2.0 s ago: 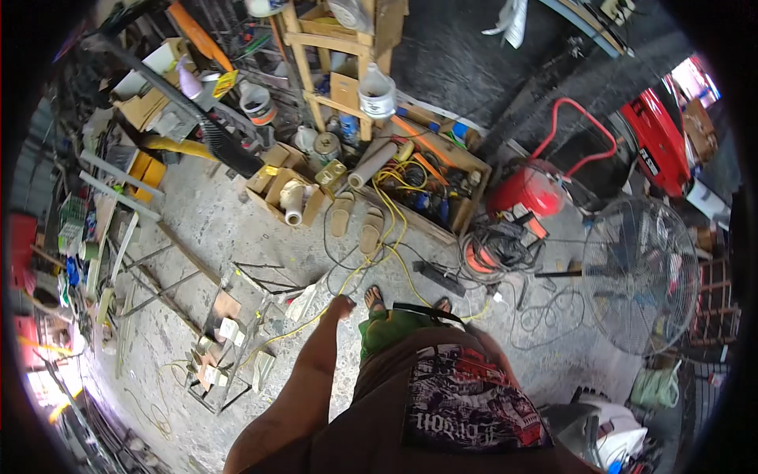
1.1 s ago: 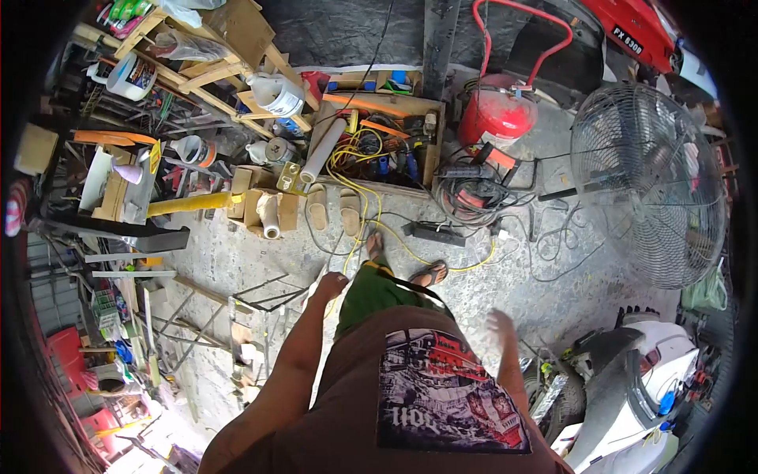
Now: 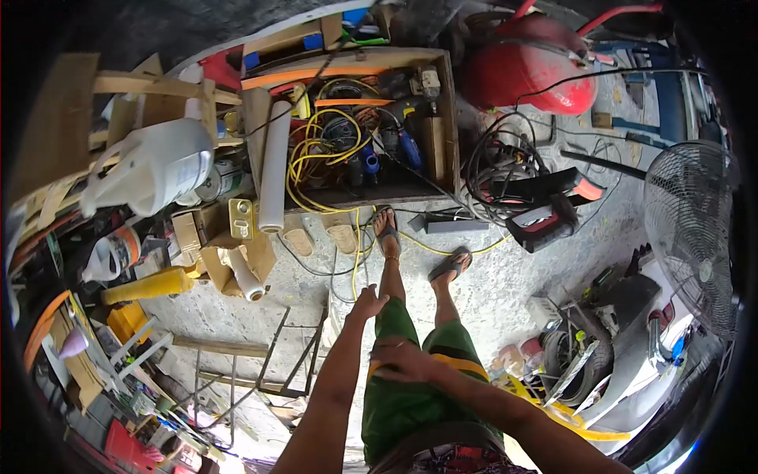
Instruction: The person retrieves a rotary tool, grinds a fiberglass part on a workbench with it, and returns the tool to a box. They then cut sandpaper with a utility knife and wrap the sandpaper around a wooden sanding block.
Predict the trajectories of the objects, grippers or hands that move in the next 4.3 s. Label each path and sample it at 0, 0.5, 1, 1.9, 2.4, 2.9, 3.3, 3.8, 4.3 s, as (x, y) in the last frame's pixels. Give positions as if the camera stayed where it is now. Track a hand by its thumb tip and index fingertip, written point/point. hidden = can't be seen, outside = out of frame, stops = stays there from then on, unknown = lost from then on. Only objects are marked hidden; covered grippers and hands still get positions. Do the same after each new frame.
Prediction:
blue rotary tool with flexible shaft: (410, 148) (410, 148) (412, 161) (449, 339) outside outside (467, 446) outside (537, 472)
left hand: (387, 295)/(374, 285) (404, 162)/(401, 150) (412, 141)/(410, 137) (451, 381)/(435, 355) outside outside (473, 464)/(464, 455) (467, 444)/(463, 429) (472, 368)/(473, 370)
right hand: (385, 372)/(378, 361) (370, 351)/(364, 342) (372, 334)/(367, 323) (443, 359)/(436, 346) (524, 377)/(518, 367) (525, 393)/(520, 383) (524, 418)/(516, 406) outside outside

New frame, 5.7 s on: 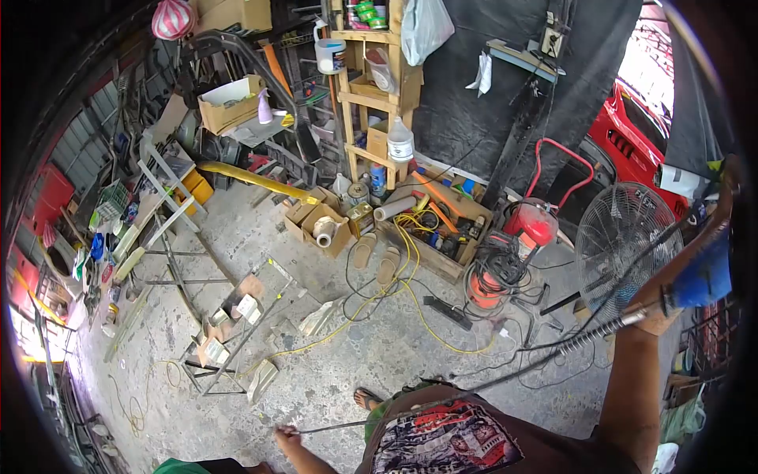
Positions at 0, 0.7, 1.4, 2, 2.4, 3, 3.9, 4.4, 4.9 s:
blue rotary tool with flexible shaft: (703, 277) (687, 250) (372, 268) (247, 470) (165, 453) (85, 388) (56, 345) (55, 351) (48, 337)
left hand: (269, 423)/(277, 427) (387, 278)/(397, 272) (266, 428)/(280, 429) (216, 471)/(231, 473) (152, 463)/(161, 462) (118, 437)/(124, 438) (69, 393)/(72, 396) (57, 359)/(59, 361) (49, 356)/(51, 356)

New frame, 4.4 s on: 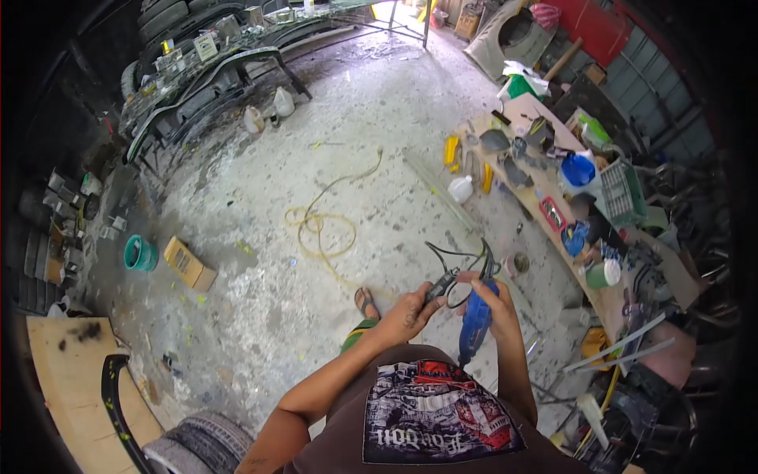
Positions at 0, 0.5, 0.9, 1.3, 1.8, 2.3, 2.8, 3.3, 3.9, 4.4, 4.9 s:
blue rotary tool with flexible shaft: (476, 320) (483, 118) (456, 30) (423, 10) (397, 0) (381, 9) (375, 9) (376, 7) (374, 7) (360, 4) (360, 34)
left hand: (442, 302)/(432, 293) (413, 87)/(415, 95) (343, 22)/(348, 27) (334, 19)/(335, 24) (321, 24)/(322, 30) (361, 22)/(366, 28) (387, 9)/(381, 11) (385, 5)/(382, 7) (385, 10)/(387, 14) (384, 26)/(383, 33) (355, 50)/(356, 52)
right hand: (477, 283)/(466, 278) (493, 102)/(485, 108) (459, 28)/(458, 34) (424, 0)/(423, 5) outside (378, 3)/(377, 8) (365, 6)/(366, 11) (364, 6)/(366, 10) (362, 8)/(366, 12) (347, 9)/(351, 14) (349, 32)/(352, 35)

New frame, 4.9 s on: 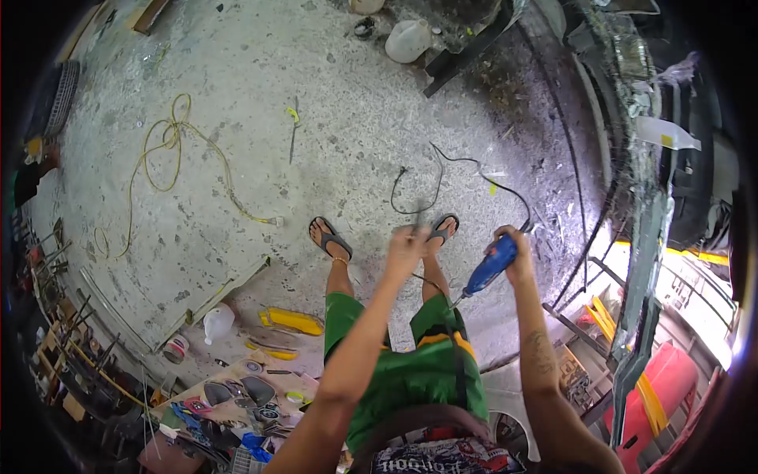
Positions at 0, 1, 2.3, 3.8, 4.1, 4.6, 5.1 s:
blue rotary tool with flexible shaft: (491, 264) (457, 237) (398, 260) outside outside (547, 442) (581, 437)
yellow extension cord: (173, 133) (173, 133) (194, 181) outside outside (296, 435) (193, 162)
left hand: (420, 231)/(419, 230) (411, 175)/(402, 170) (372, 274)/(367, 276) outside outside (420, 429)/(422, 426) (562, 452)/(561, 443)
right hand: (517, 227)/(502, 233) (465, 210)/(460, 212) (386, 254)/(387, 253) outside/(483, 468) outside/(486, 467) (551, 452)/(537, 443) (600, 436)/(590, 432)

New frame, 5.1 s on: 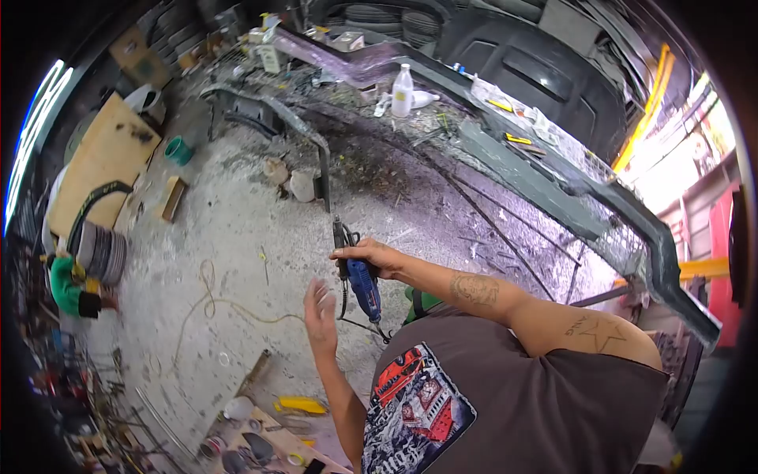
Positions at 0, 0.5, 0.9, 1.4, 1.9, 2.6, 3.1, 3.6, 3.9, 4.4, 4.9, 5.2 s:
blue rotary tool with flexible shaft: (364, 287) (439, 195) (464, 129) (457, 116) (448, 108) (470, 89) (455, 97) (457, 106) (456, 108) (452, 129) (452, 110) (453, 110)
left hand: (326, 298)/(314, 286) (381, 184)/(379, 190) (373, 129)/(379, 144) (435, 95)/(433, 97) (430, 89)/(430, 95) (325, 7)/(333, 14) (359, 51)/(367, 60) (408, 84)/(407, 95) (410, 90)/(409, 102) unknown
right hand: (338, 252)/(335, 261) (435, 155)/(424, 166) (483, 127)/(472, 128) (490, 129)/(467, 125) (471, 118)/(474, 122) (461, 134)/(467, 141) (452, 139)/(461, 128) (460, 140)/(466, 128) (460, 141)/(467, 130) (459, 142)/(467, 134) (453, 140)/(464, 135) (452, 139)/(465, 134)

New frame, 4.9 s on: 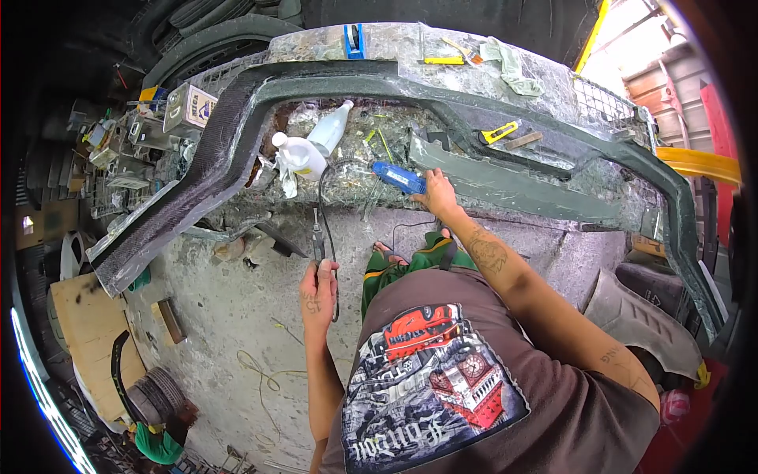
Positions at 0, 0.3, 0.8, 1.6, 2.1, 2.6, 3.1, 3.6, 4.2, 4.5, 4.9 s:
blue rotary tool with flexible shaft: (399, 179) (401, 179) (400, 180) (413, 182) (430, 176) (444, 173) (449, 193) (456, 189) (458, 175) stops
long flat grey fiberglass panel: (521, 192) (521, 192) (521, 192) (521, 192) (521, 192) (521, 192) (539, 201) (551, 234) (549, 241) stops
left hand: (325, 263)/(336, 271) (327, 262)/(337, 271) (332, 259)/(342, 269) (344, 248)/(353, 255) (382, 222)/(386, 227) (439, 220)/(438, 217) (450, 252)/(450, 247) (501, 240)/(494, 232) (518, 211)/(508, 206) stops
right hand: (414, 198)/(426, 177) (413, 200)/(427, 179) (414, 202)/(427, 179) (443, 198)/(457, 170) (518, 211)/(508, 172) (517, 190)/(515, 165) (550, 186)/(551, 185) (574, 232)/(573, 236) stops

